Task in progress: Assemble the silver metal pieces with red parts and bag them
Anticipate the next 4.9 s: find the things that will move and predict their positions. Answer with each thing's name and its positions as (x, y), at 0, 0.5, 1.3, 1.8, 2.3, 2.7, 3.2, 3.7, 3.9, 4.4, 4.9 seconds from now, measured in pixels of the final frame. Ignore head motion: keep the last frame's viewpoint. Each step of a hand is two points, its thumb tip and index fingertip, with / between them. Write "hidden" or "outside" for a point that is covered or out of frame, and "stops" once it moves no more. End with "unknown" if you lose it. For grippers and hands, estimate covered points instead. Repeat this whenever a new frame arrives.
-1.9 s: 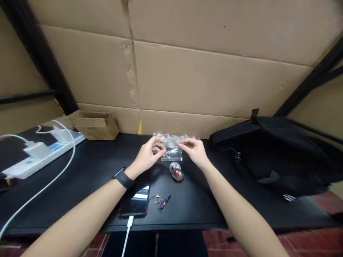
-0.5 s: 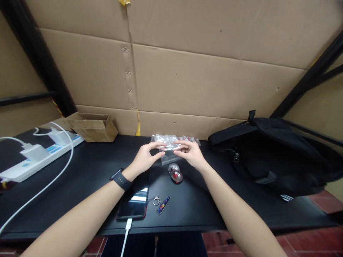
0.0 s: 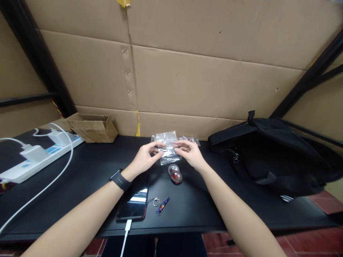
small clear plastic bag: (168, 148) (168, 150) (172, 157) (172, 153) (170, 153) (143, 135) (145, 139) (143, 140) (142, 138) (144, 143) (142, 142)
small clear plastic bag: hidden hidden hidden hidden hidden (171, 145) (171, 145) (174, 151) (174, 152) (175, 151) (174, 154)
left hand: (164, 153)/(166, 146) (164, 152)/(168, 148) (166, 161)/(169, 142) (165, 156)/(163, 135) (166, 158)/(169, 159) (140, 142)/(143, 141) (145, 147)/(146, 144) (144, 145)/(146, 146) (141, 146)/(146, 143) (137, 146)/(145, 141) (165, 158)/(167, 156)
right hand: (175, 151)/(174, 144) (174, 150)/(171, 149) (177, 149)/(174, 145) (176, 151)/(175, 138) (172, 152)/(171, 140) (174, 151)/(173, 140) (171, 158)/(170, 153) (177, 155)/(175, 148) (177, 157)/(175, 152) (180, 153)/(178, 151) (178, 148)/(175, 150)

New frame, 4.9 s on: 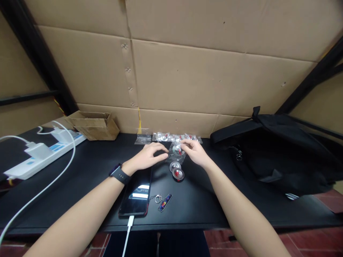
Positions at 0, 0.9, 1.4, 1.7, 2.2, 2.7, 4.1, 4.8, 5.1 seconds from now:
small clear plastic bag: (176, 151) (176, 162) (175, 160) (176, 157) (174, 153) (171, 154) (144, 132) stops
silver metal piece with red center: (177, 150) (177, 160) (176, 161) (179, 163) (182, 162) stops
left hand: (167, 155)/(168, 153) (170, 160)/(171, 161) (170, 160)/(171, 160) (171, 157)/(172, 157) (167, 148)/(167, 147) (168, 151)/(171, 147) (141, 139)/(145, 138) (147, 140)/(149, 137) (153, 143)/(157, 139)
right hand: (180, 145)/(177, 147) (179, 154)/(175, 154) (180, 150)/(175, 149) (180, 147)/(176, 147) (180, 146)/(180, 135) (175, 151)/(174, 147) (184, 143)/(182, 138) (182, 149)/(180, 139) (182, 150)/(179, 139)

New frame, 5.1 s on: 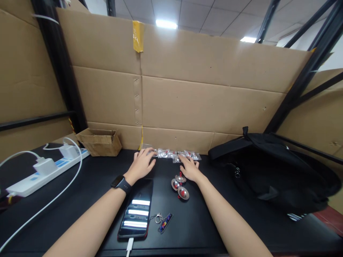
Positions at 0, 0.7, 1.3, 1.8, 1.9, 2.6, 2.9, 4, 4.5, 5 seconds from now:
small clear plastic bag: (178, 158) (182, 157) (178, 176) (175, 170) (174, 168) (170, 167) (172, 164) (147, 151) stops
silver metal piece with red center: hidden (183, 157) (179, 172) (182, 184) stops
left hand: (154, 159)/(157, 155) (162, 164)/(164, 163) (172, 180)/(172, 176) (172, 166)/(172, 166) (170, 163)/(170, 164) (168, 166)/(169, 153) (172, 181)/(173, 163) (148, 160)/(150, 156) (154, 186)/(151, 177) (153, 188)/(153, 180)
right hand: (182, 167)/(178, 155) (186, 156)/(184, 156) (181, 165)/(181, 169) (183, 157)/(180, 158) (182, 158)/(182, 151) (175, 167)/(174, 155) (176, 165)/(177, 152) (181, 165)/(178, 159) (174, 160)/(171, 151) (176, 156)/(173, 153)

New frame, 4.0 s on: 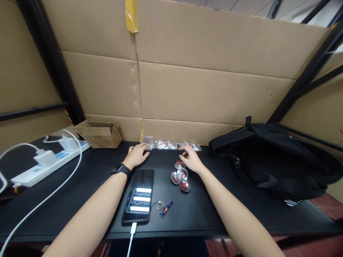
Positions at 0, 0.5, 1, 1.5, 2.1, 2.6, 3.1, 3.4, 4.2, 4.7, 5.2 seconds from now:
small clear plastic bag: (171, 146) (171, 146) (171, 145) (178, 151) (180, 169) (182, 170) (181, 156) (178, 156) (173, 156) (145, 139) (148, 142)
silver metal piece with red center: hidden hidden hidden (180, 152) (181, 167) (184, 173) (181, 166) (175, 175) stops
left hand: (149, 151)/(150, 147) (155, 176)/(151, 168) (154, 178)/(153, 170) (168, 160)/(172, 152) (173, 185)/(179, 181) (174, 183)/(182, 173) (174, 168)/(179, 157) (173, 160)/(173, 158) (169, 163)/(172, 162) (144, 144)/(146, 144) (148, 151)/(149, 147)
right hand: (181, 156)/(179, 150) (174, 151)/(171, 143) (177, 147)/(173, 144) (180, 152)/(179, 151) (182, 160)/(181, 163) (182, 158)/(182, 164) (186, 153)/(182, 146) (182, 155)/(183, 146) (177, 160)/(177, 146) (181, 155)/(181, 146) (180, 157)/(179, 151)

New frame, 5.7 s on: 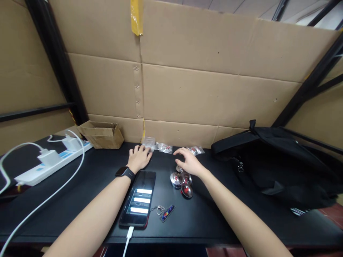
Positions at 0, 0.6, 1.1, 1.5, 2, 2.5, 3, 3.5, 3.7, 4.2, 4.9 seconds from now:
small clear plastic bag: (167, 148) (164, 147) (167, 150) (180, 173) (182, 179) (180, 184) (176, 181) (182, 173) (181, 173) (179, 173) (181, 168)
silver metal piece with red center: hidden hidden (168, 151) (181, 166) (183, 172) (184, 182) (178, 181) (182, 173) (182, 172) stops
left hand: (151, 153)/(151, 151) (153, 151)/(153, 148) (160, 149)/(163, 149) (174, 175)/(176, 171) (176, 177)/(176, 176) (175, 175)/(175, 177) (172, 174)/(173, 176) (175, 169)/(177, 170) (177, 170)/(176, 166) (175, 178)/(177, 171) (177, 172)/(178, 171)
right hand: (177, 160)/(174, 155) (168, 149)/(167, 147) (172, 152)/(169, 148) (182, 163)/(181, 164) (183, 162)/(182, 169) (185, 192)/(182, 176) (180, 192)/(180, 184) (186, 170)/(186, 169) (184, 168)/(185, 168) (183, 163)/(183, 162) (184, 158)/(182, 155)

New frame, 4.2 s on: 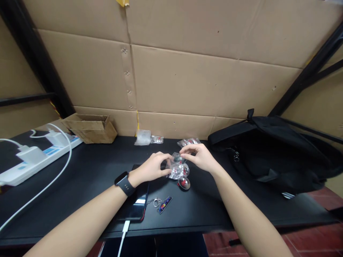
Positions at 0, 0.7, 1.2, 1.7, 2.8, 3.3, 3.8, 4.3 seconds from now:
small clear plastic bag: (176, 166) (177, 160) (174, 152) (173, 155) (173, 152) (173, 146) (155, 137) (144, 136)
silver metal piece with red center: (178, 161) (180, 162) (177, 173) stops
left hand: (172, 171)/(174, 163) (174, 165)/(175, 163) (169, 152)/(170, 154) (169, 155)/(169, 151) (165, 155)/(170, 140) (168, 166)/(178, 157) (154, 146)/(158, 146) (144, 146)/(147, 144)
right hand: (180, 155)/(180, 154) (181, 150)/(179, 147) (180, 152)/(181, 140) (179, 150)/(182, 140) (177, 158)/(176, 139) (175, 162)/(176, 137) (176, 154)/(180, 136) (190, 148)/(190, 137)

